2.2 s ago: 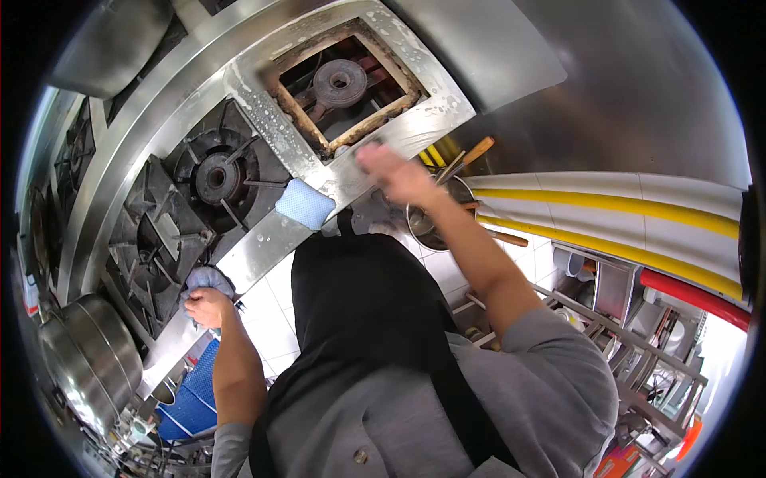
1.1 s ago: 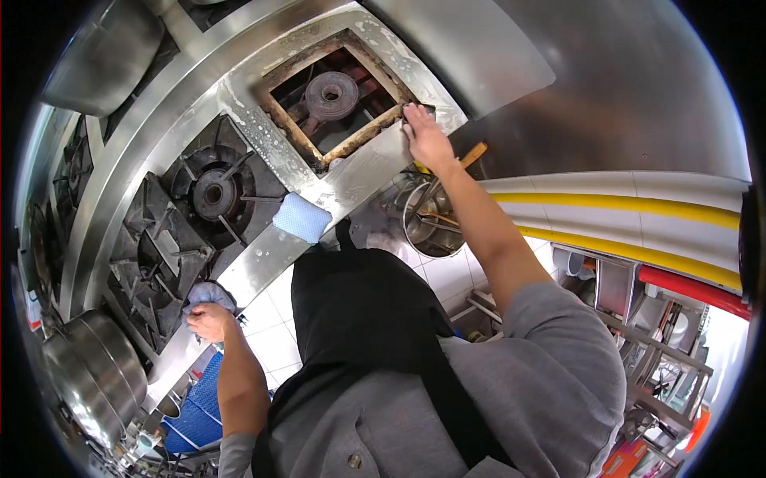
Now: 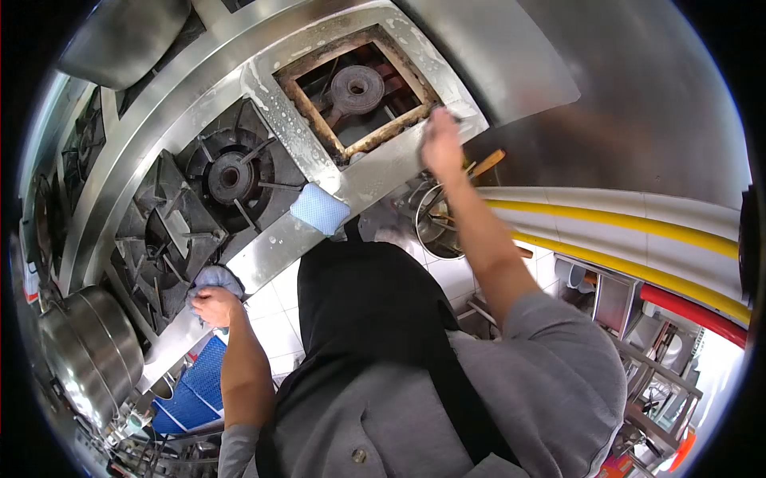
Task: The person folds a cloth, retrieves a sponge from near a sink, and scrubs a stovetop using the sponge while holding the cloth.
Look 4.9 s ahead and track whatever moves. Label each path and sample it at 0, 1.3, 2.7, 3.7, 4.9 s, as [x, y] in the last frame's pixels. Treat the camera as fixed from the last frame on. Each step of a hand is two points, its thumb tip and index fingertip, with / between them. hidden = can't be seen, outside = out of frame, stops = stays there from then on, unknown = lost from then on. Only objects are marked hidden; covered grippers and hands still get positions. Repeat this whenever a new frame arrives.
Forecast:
dark scouring pad: [439, 116] [440, 129] [381, 154] [300, 120] hidden
right hand: [429, 127]/[433, 114] [420, 146]/[425, 125] [389, 180]/[381, 156] [300, 145]/[292, 121] [292, 154]/[289, 131]

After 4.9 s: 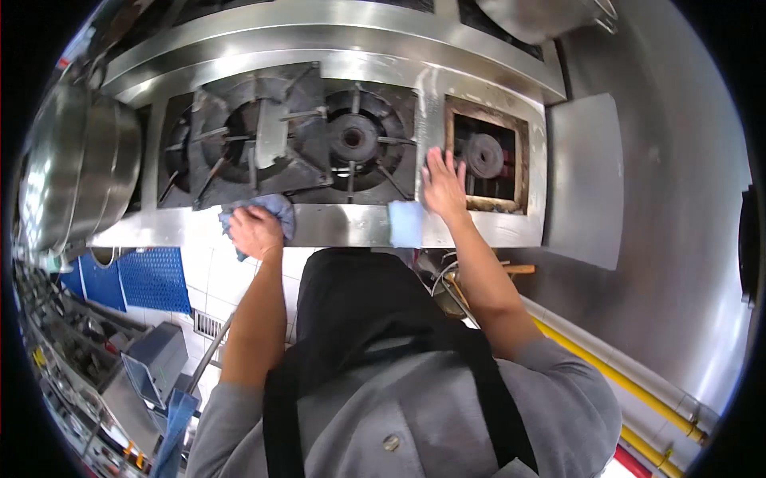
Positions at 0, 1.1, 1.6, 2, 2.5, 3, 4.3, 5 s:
dark scouring pad: hidden [431, 116] [436, 168] [441, 97] [436, 113] [436, 121] [434, 169] [433, 178]
right hand: [425, 169]/[433, 150] [425, 124]/[428, 107] [424, 184]/[426, 161] [436, 103]/[435, 86] [427, 134]/[430, 109] [422, 133]/[435, 115] [425, 187]/[433, 169] [416, 193]/[433, 171]

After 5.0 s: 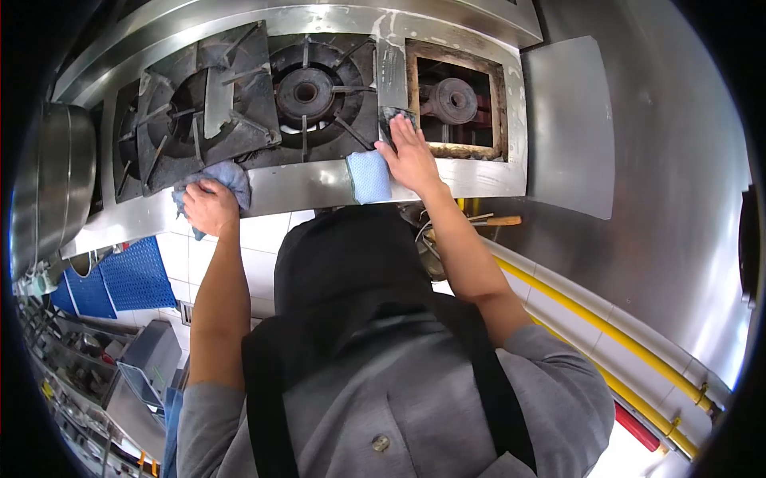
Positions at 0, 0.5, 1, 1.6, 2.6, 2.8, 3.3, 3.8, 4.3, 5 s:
light blue sponge: [369, 176] [360, 175] [397, 128] [396, 128] [395, 84] [397, 115] [396, 83] [394, 70] [393, 83] [398, 138]
dark scouring pad: [396, 123] [397, 136] [395, 126] [392, 115] [394, 105] [394, 103] hidden hidden hidden [396, 126]
right hand: [379, 142]/[396, 117] [350, 195]/[368, 159] [388, 144]/[398, 114] [385, 140]/[400, 112] [390, 98]/[398, 73] [391, 123]/[399, 96] [389, 92]/[399, 68] [387, 79]/[397, 56] [388, 94]/[398, 71] [393, 146]/[402, 120]

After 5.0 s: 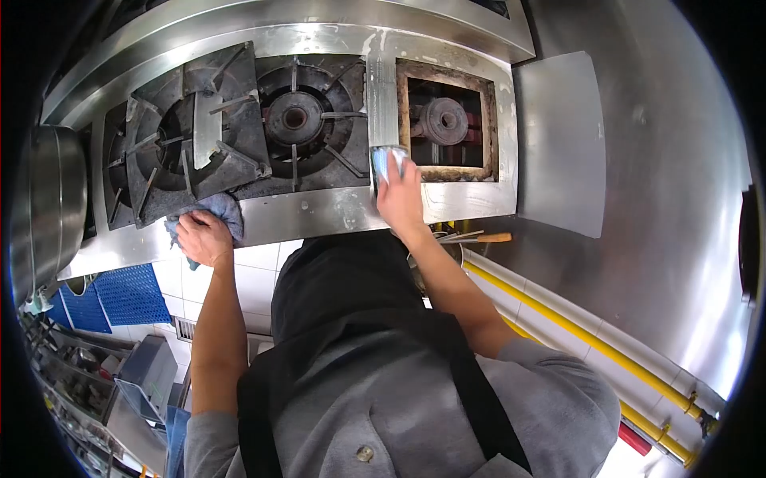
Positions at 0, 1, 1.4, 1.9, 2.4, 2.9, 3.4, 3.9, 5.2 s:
light blue sponge: [389, 164] [388, 112] [387, 112] [390, 165] [383, 67] [382, 92] [379, 105] [379, 77] [375, 50]
dark scouring pad: [387, 153] hidden hidden [385, 156] hidden hidden hidden [374, 70] [371, 47]
right hand: [384, 174]/[392, 147] [383, 131]/[394, 108] [382, 129]/[394, 104] [387, 178]/[394, 150] [381, 82]/[388, 63] [378, 106]/[383, 84] [377, 117]/[381, 99] [376, 85]/[382, 70] [372, 60]/[377, 47]

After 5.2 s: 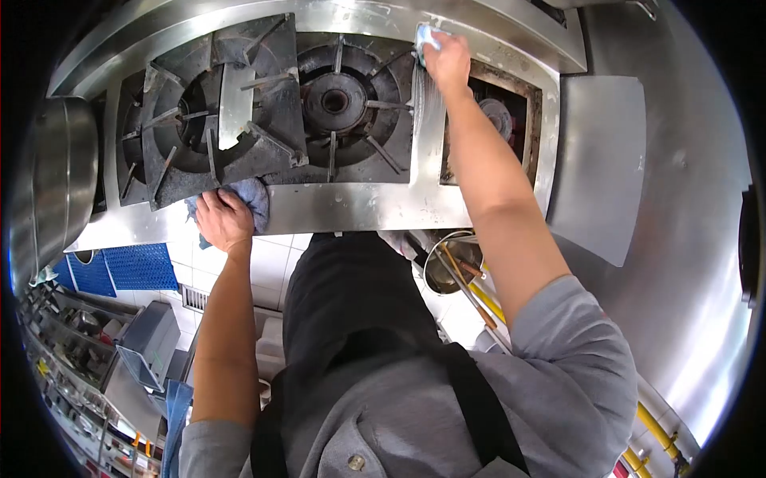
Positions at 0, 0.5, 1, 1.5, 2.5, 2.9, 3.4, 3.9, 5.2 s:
light blue sponge: [430, 39] [425, 174] [430, 107] [430, 86] [432, 137] [436, 59] [434, 86] [433, 64] [439, 62]
right hand: [426, 50]/[432, 37] [420, 187]/[425, 168] [424, 120]/[430, 105] [427, 100]/[431, 84] [428, 142]/[432, 124] [430, 73]/[437, 60] [430, 101]/[435, 81] [427, 80]/[431, 63] [433, 79]/[440, 66]

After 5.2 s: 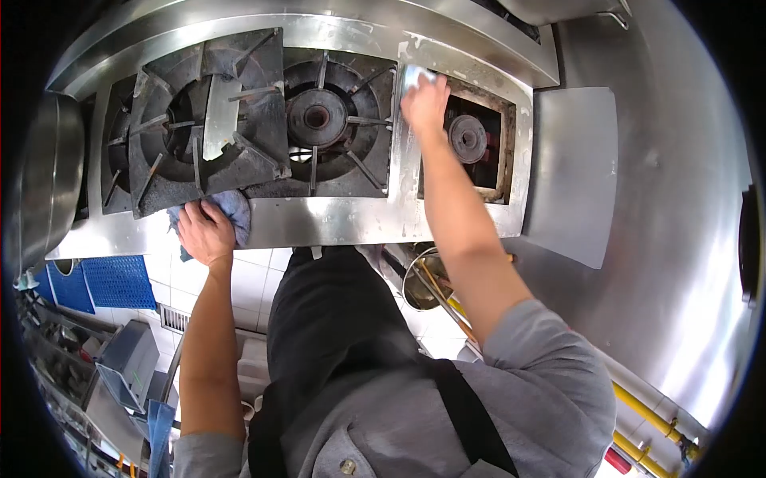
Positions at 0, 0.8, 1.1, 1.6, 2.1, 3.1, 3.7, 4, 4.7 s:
light blue sponge: [418, 79] [408, 157] [410, 101] [404, 169] [403, 194] [404, 194] [410, 155] [412, 119] [409, 127]
right hand: [412, 96]/[418, 83] [404, 168]/[408, 148] [405, 118]/[410, 102] [401, 185]/[405, 163] [399, 202]/[402, 181] [402, 206]/[404, 183] [406, 170]/[410, 149] [407, 136]/[411, 117] [405, 144]/[409, 124]

